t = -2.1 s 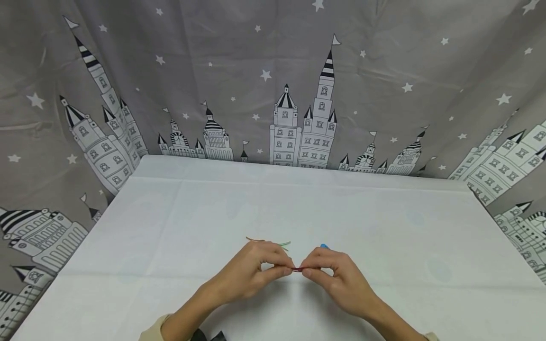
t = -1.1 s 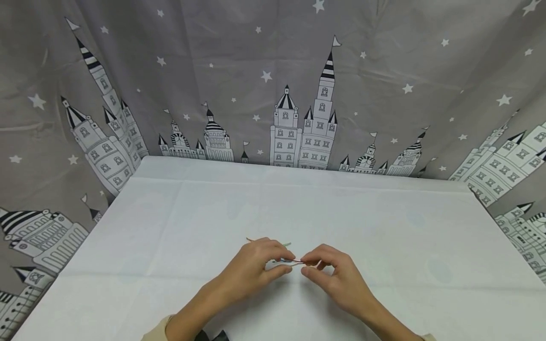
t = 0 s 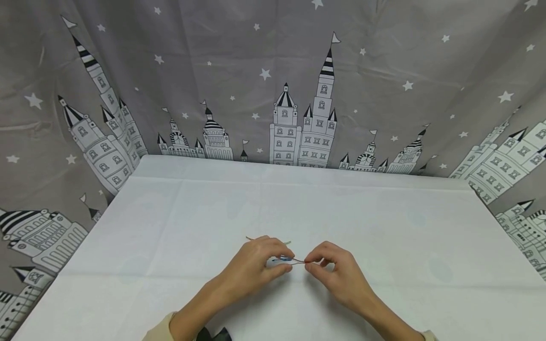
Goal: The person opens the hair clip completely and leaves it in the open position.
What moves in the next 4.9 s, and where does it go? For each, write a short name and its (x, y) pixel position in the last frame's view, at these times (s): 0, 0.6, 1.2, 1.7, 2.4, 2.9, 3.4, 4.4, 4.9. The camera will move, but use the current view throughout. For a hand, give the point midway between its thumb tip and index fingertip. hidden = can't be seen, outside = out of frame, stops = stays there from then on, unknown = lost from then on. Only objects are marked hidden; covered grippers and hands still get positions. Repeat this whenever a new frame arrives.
red snap hair clip: (297, 261) (305, 249) (307, 244) stops
left hand: (283, 263) (291, 251) (293, 245) (292, 246) (292, 247) (291, 247) (291, 248) (295, 242) (304, 242)
right hand: (295, 264) (303, 251) (304, 246) (303, 248) (303, 247) (304, 247) (304, 248) (310, 243) (330, 246)

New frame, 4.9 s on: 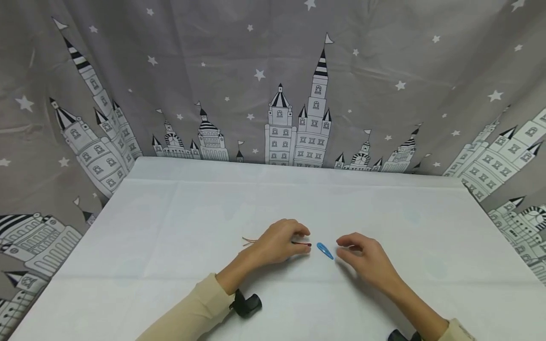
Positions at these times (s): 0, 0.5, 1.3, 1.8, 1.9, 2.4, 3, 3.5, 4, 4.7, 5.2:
blue snap hair clip: (325, 250) (325, 250) (326, 249) (326, 249) (326, 250) (326, 251) (326, 253) (329, 250) (322, 250) (308, 262) (307, 258)
left hand: (300, 241) (312, 243) (313, 246) (312, 249) (312, 249) (312, 250) (313, 252) (314, 248) (306, 250) (294, 263) (293, 261)
right hand: (325, 245) (329, 247) (322, 255) (322, 254) (322, 254) (322, 255) (323, 256) (325, 252) (316, 253) (304, 265) (303, 262)

